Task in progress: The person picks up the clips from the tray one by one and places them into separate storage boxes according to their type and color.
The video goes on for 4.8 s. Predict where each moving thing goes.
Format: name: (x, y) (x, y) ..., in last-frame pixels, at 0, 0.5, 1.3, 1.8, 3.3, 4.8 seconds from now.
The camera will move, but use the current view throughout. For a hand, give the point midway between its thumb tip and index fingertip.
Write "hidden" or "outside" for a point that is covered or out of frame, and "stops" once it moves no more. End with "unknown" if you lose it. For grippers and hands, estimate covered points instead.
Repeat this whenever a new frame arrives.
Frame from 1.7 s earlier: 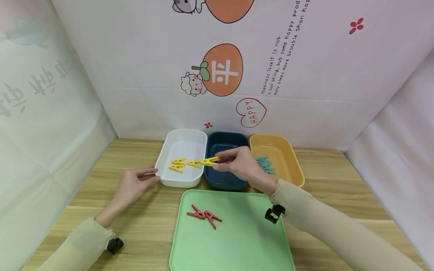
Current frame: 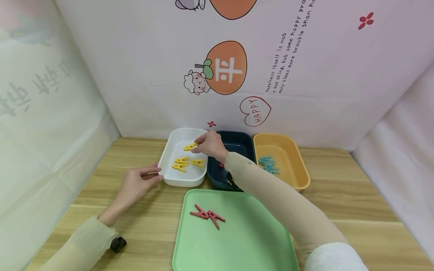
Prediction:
red clothespin: (216, 218) (216, 218) (216, 218) (216, 218) (215, 217) (230, 216)
right hand: (197, 146) (197, 146) (201, 146) (214, 157) (220, 223) (239, 218)

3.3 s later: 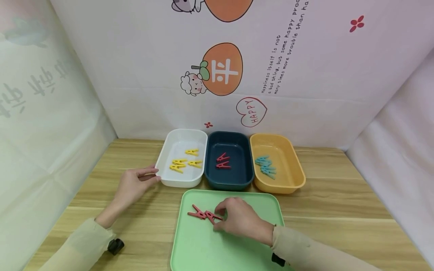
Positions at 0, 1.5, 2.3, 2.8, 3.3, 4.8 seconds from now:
red clothespin: (212, 217) (227, 216) (231, 215) (232, 215) (234, 209) (228, 160)
right hand: (218, 223) (236, 218) (241, 215) (241, 217) (244, 209) (236, 162)

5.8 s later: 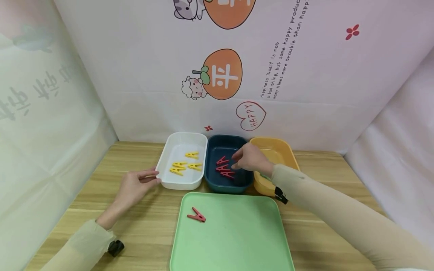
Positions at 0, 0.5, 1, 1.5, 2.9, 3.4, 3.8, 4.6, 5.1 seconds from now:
red clothespin: (198, 216) (198, 216) (198, 216) (198, 216) (205, 230) (205, 231) (212, 230) (219, 229) (222, 226)
right hand: (236, 164) (241, 172) (234, 204) (216, 219) (215, 230) (217, 230) (224, 230) (230, 230) (230, 226)

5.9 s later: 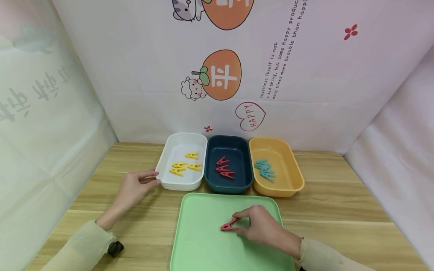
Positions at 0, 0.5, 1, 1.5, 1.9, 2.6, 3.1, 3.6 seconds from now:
red clothespin: (229, 225) (231, 224) (233, 207) (235, 172) (229, 162) (230, 159) (232, 160) (235, 165)
right hand: (237, 226) (239, 225) (244, 208) (245, 175) (239, 165) (239, 159) (239, 159) (245, 156)

